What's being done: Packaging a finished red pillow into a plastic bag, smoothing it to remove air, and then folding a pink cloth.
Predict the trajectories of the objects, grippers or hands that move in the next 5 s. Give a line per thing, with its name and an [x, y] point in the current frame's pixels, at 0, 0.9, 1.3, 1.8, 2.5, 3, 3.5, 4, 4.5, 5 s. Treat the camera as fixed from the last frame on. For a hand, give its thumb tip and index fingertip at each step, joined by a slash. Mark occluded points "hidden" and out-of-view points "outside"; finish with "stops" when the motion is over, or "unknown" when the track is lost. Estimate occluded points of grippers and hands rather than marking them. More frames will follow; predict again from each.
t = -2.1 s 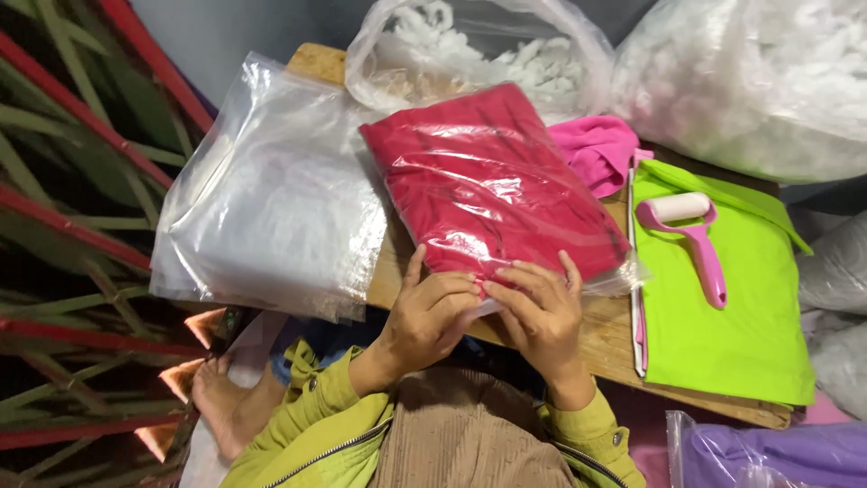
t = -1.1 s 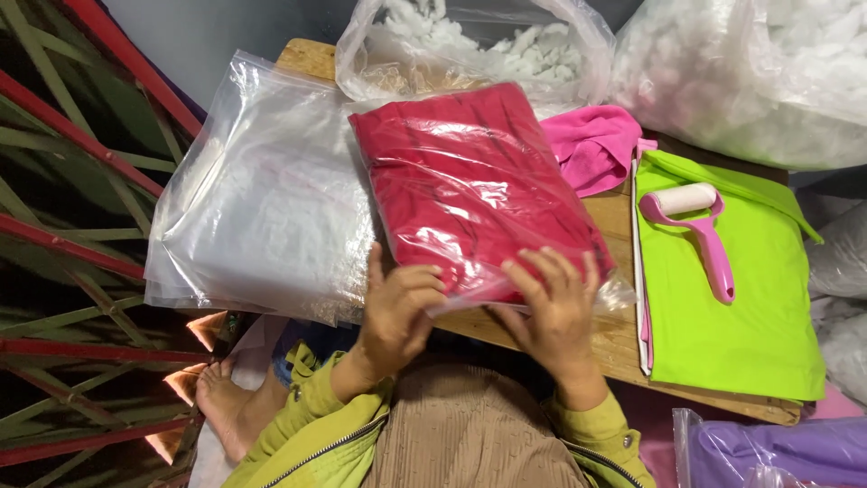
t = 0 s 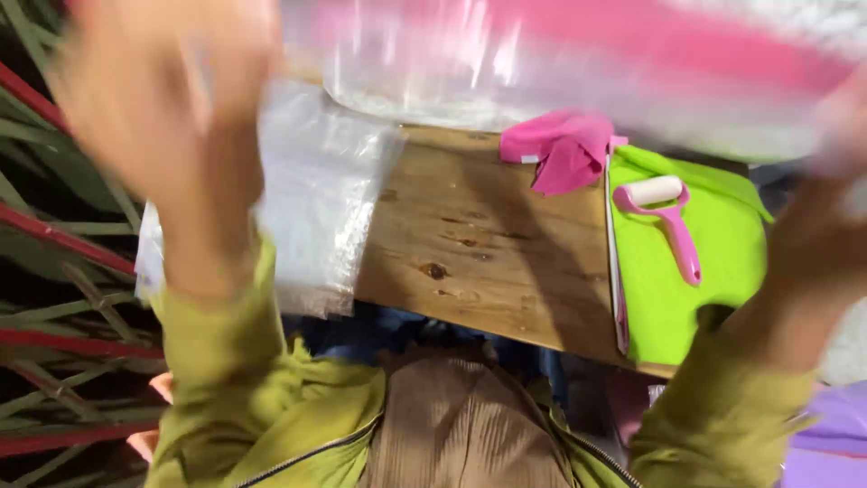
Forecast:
red pillow in clear plastic bag: [542, 54] [432, 178] [435, 178] [424, 182] [426, 185] [426, 182] [435, 184] [440, 186] stops
left hand: [335, 139]/[311, 146] [477, 263]/[475, 263] [480, 264]/[476, 263] [496, 278]/[496, 280] [496, 281]/[495, 285] [496, 277]/[491, 284] [498, 273]/[493, 278] stops

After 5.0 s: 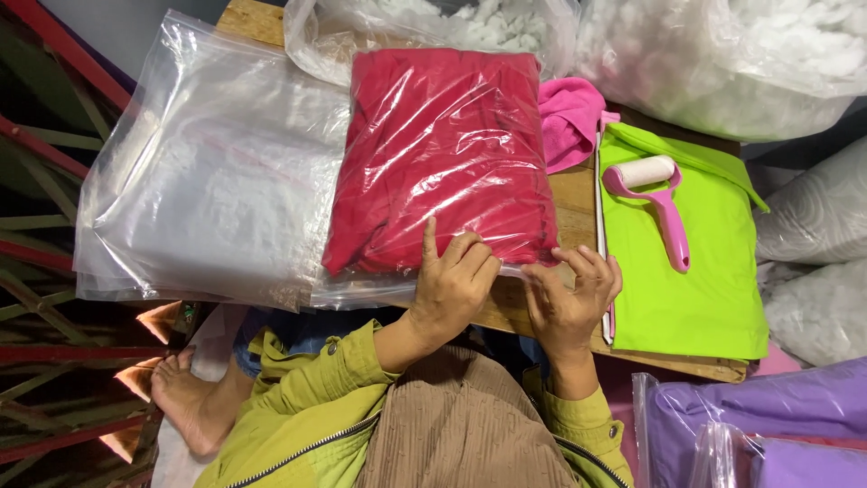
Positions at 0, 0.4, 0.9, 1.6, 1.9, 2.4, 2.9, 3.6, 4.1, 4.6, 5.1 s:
red pillow in clear plastic bag: [444, 161] [446, 162] [457, 165] [466, 162] [468, 161] [469, 161] [465, 164] [459, 174] [457, 170] [473, 168] [472, 169]
left hand: [497, 257]/[490, 264] [493, 258]/[490, 264] [485, 261]/[482, 268] [465, 255]/[460, 262] [452, 248]/[446, 258] [450, 247]/[444, 261] [462, 255]/[462, 257] [490, 264]/[486, 271] [489, 260]/[484, 266] [490, 264]/[482, 270] [484, 263]/[478, 272]
right hand: [522, 266]/[527, 270] [522, 265]/[525, 269] [531, 264]/[537, 268] [554, 259]/[556, 262] [547, 261]/[551, 263] [546, 261]/[553, 263] [531, 261]/[537, 263] [508, 270]/[514, 269] [510, 264]/[515, 266] [513, 265]/[521, 265] [508, 264]/[512, 267]

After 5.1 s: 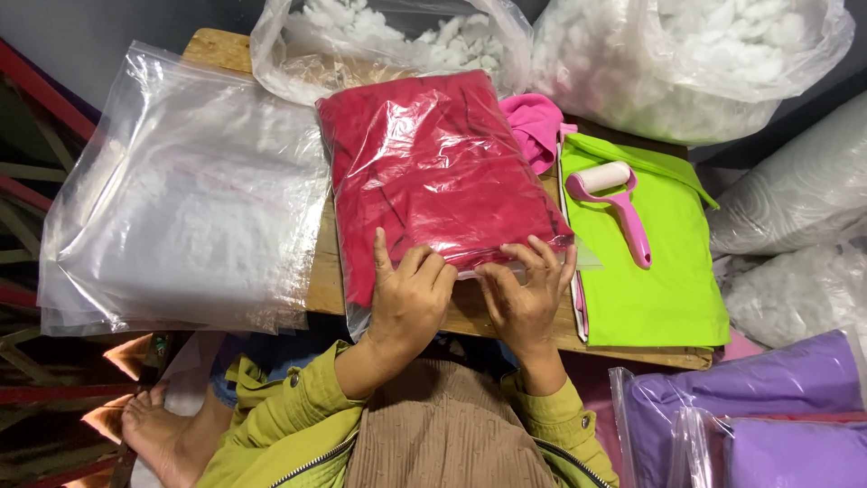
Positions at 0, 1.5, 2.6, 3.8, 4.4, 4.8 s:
red pillow in clear plastic bag: [436, 179] [458, 173] [449, 175] [432, 189] [434, 207] [398, 195]
left hand: [453, 267]/[448, 276] [439, 291]/[458, 265] [434, 287]/[449, 269] [414, 295]/[425, 267] [402, 295]/[420, 275] [339, 268]/[355, 245]
right hand: [478, 268]/[481, 270] [498, 258]/[507, 252] [458, 279]/[465, 280] [431, 294]/[437, 291] [426, 297]/[433, 292] [458, 276]/[462, 277]

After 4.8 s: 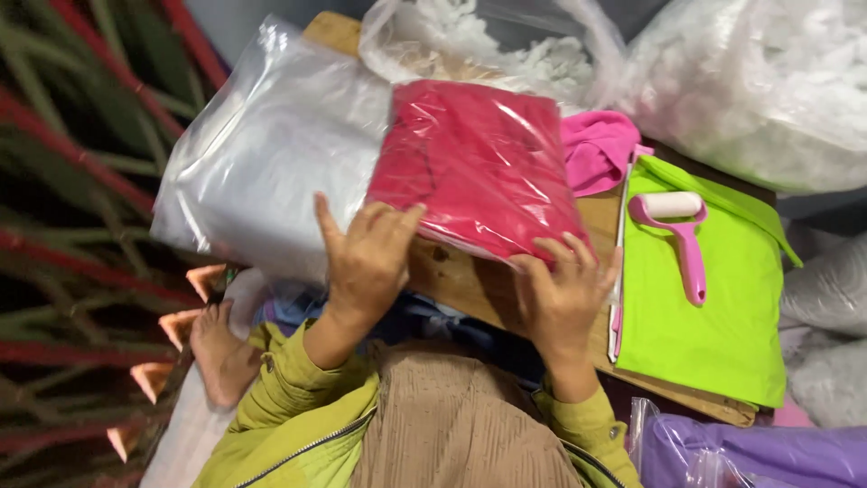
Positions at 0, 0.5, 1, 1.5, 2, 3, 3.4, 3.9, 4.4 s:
red pillow in clear plastic bag: [475, 172] outside [492, 120] [487, 123] [492, 121] [520, 118] [514, 123] [519, 125] [534, 113]
left hand: [410, 225]/[428, 207] outside [455, 226]/[461, 194] [508, 216]/[503, 215] [514, 205]/[510, 211] [508, 197]/[504, 198] [520, 196]/[514, 200] [495, 189]/[488, 201] [485, 186]/[479, 196]
right hand: [512, 261]/[516, 262] outside [537, 222]/[534, 216] [559, 226]/[561, 223] [572, 225]/[576, 224] [539, 207]/[547, 210] [539, 211]/[541, 212] [566, 213]/[569, 213] [532, 224]/[540, 206]

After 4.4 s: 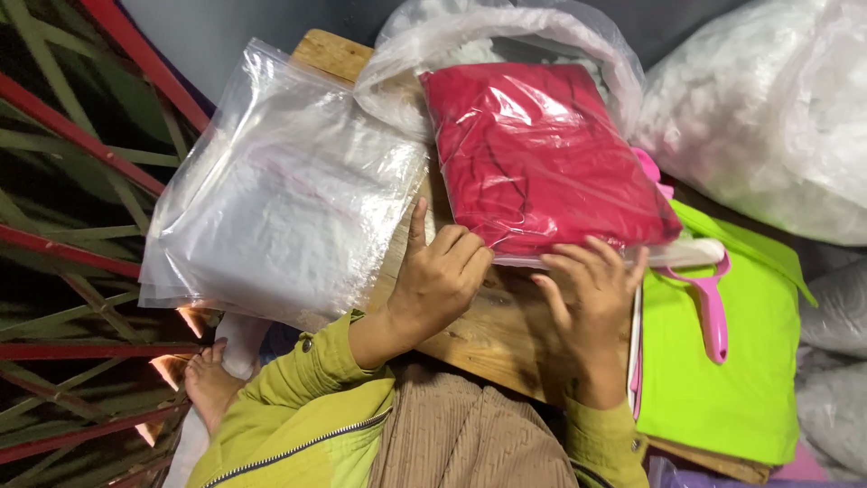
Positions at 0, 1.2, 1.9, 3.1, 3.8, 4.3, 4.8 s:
red pillow in clear plastic bag: [539, 160] [542, 168] [535, 172] [540, 171] [531, 173] [526, 167] [516, 179]
left hand: [485, 249]/[479, 257] [492, 279]/[507, 260] [480, 275]/[505, 257] [496, 285]/[495, 281] [493, 284]/[489, 280] [441, 259]/[441, 250] [490, 272]/[483, 279]
right hand: [538, 275]/[547, 258] [508, 277]/[511, 279] [504, 279]/[507, 279] [499, 287]/[504, 280] [500, 281]/[502, 278] [573, 265]/[573, 266] [540, 283]/[542, 278]

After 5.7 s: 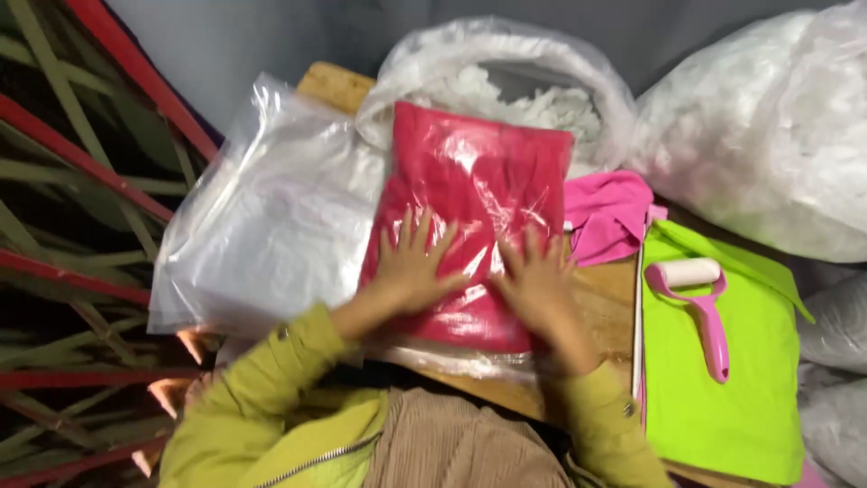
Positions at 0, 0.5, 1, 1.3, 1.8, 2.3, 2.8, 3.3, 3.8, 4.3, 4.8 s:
red pillow in clear plastic bag: [470, 230] [460, 241] [464, 255] [473, 252] [508, 246] [491, 273] [485, 270] [484, 272] [492, 267] [493, 261] [482, 276]
left hand: [472, 278]/[455, 222] [483, 183]/[469, 138] [463, 205]/[444, 156] [464, 248]/[446, 196] [474, 242]/[491, 205] [496, 312]/[487, 255] [496, 245]/[488, 195] [496, 178]/[485, 151] [498, 282]/[491, 232] [503, 324]/[496, 260] [499, 211]/[488, 165]
right hand: [484, 273]/[498, 228] [491, 190]/[506, 158] [504, 204]/[522, 167] [508, 246]/[527, 208] [565, 264]/[573, 221] [525, 311]/[553, 262] [499, 251]/[520, 210] [517, 189]/[525, 166] [513, 295]/[528, 252] [512, 321]/[528, 272] [518, 212]/[536, 176]

